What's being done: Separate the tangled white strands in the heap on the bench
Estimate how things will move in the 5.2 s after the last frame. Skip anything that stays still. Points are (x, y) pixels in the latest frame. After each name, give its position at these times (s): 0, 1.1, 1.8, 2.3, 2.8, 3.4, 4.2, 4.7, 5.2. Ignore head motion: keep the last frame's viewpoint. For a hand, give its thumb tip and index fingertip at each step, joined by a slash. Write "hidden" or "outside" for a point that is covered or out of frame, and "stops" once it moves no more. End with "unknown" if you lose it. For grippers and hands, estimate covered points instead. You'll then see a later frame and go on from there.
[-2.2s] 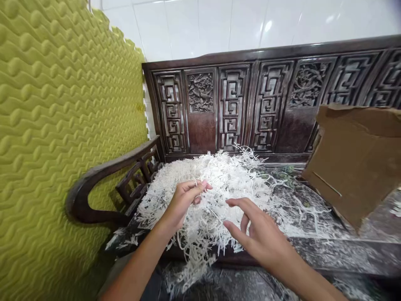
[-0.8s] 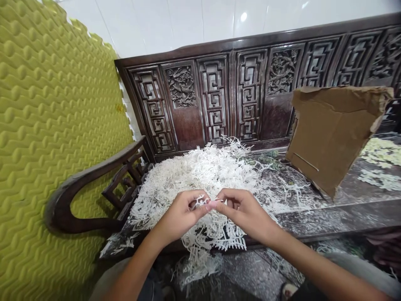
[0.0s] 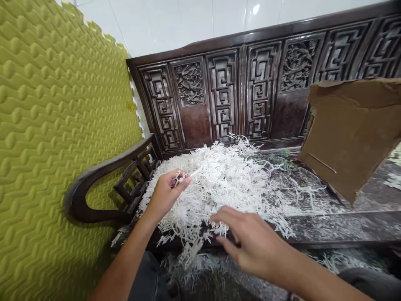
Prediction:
white branching plastic sprig: (188, 182) (207, 201) (205, 203) (210, 208) (193, 188) (195, 206) (217, 218) (226, 209) (226, 205)
left hand: (191, 179)/(188, 183) (217, 196)/(213, 200) (214, 200)/(209, 203) (224, 201)/(222, 204) (198, 180)/(197, 184) (202, 183)/(209, 189) (210, 192)/(211, 174) (236, 221)/(221, 198) (221, 202)/(218, 204)
right hand: (220, 241)/(211, 228) (233, 219)/(226, 201) (226, 207)/(224, 187) (221, 237)/(233, 250) unknown

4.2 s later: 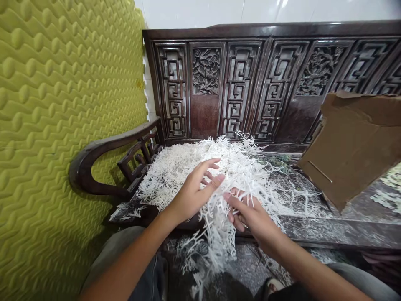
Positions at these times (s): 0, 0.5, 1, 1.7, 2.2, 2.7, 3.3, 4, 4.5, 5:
white branching plastic sprig: (224, 205) (235, 197) (236, 194) (228, 193) (226, 197) (222, 198) (215, 184) (183, 169) (211, 185) (168, 162)
left hand: (225, 179)/(224, 163) (244, 209)/(230, 187) (233, 189)/(228, 192) (236, 190)/(229, 182) (231, 189)/(225, 184) (227, 182)/(222, 180) (219, 171)/(214, 176) (188, 154)/(183, 161) (217, 179)/(210, 186) (169, 148)/(165, 154)
right hand: (224, 195)/(228, 204) (249, 179)/(247, 183) (250, 182)/(253, 163) (240, 195)/(235, 201) (238, 194)/(233, 203) (230, 209)/(231, 219) (224, 212)/(224, 223) (245, 189)/(241, 172) (216, 197)/(223, 210) (195, 275)/(202, 286)

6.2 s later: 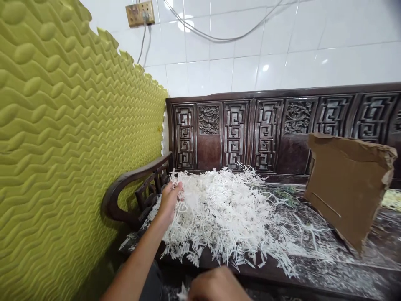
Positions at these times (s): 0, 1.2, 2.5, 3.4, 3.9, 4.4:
white branching plastic sprig: (182, 191) (196, 195) (193, 200) (188, 194) (198, 203) (202, 198)
left hand: (185, 181)/(183, 186) (202, 190)/(197, 196) (198, 188)/(195, 190) (191, 187)/(187, 188) (203, 193)/(200, 195) (206, 191)/(202, 197)

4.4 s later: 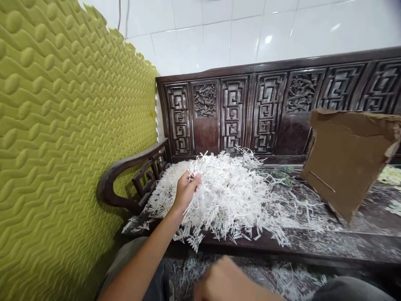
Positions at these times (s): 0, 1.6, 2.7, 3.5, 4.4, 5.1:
white branching plastic sprig: (197, 181) (163, 174) (200, 206) (217, 199) (211, 208) (214, 203)
left hand: (201, 174)/(198, 179) (163, 166)/(160, 170) (191, 183)/(186, 184) (224, 194)/(224, 194) (219, 197)/(214, 205) (221, 193)/(219, 200)

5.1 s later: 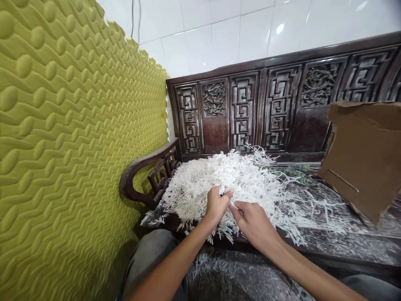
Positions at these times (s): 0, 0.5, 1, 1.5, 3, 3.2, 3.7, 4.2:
white branching plastic sprig: (227, 199) (200, 180) (219, 195) (201, 181) (212, 183) (213, 185) (212, 187) (200, 182)
left hand: (233, 190)/(231, 196) (205, 169)/(202, 174) (223, 183)/(223, 188) (202, 167)/(200, 173) (218, 174)/(214, 181) (218, 176)/(214, 182) (217, 178)/(212, 183) (207, 172)/(203, 176)
right hand: (233, 206)/(239, 221) (232, 234)/(228, 232) (222, 221)/(227, 238) (225, 235)/(223, 218) (232, 253)/(232, 261) (245, 205)/(240, 189) (218, 241)/(218, 258) (218, 265)/(222, 274)

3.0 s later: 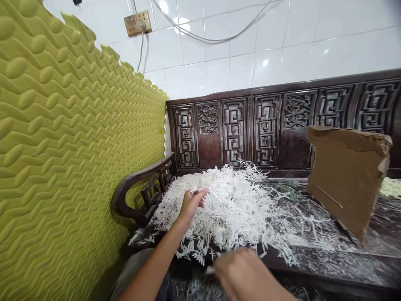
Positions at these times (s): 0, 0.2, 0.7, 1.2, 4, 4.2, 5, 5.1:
white branching plastic sprig: (203, 199) (203, 201) (203, 203) (192, 197) hidden (207, 237) (212, 210) (210, 211)
left hand: (209, 190)/(205, 196) (208, 192)/(204, 197) (208, 194)/(203, 198) (198, 187)/(195, 192) (156, 200)/(156, 198) (164, 196)/(164, 194) (209, 207)/(211, 206) (213, 206)/(211, 209)
right hand: (219, 272)/(219, 282) (232, 221)/(229, 205) (205, 259)/(205, 279) (206, 288)/(209, 299) unknown

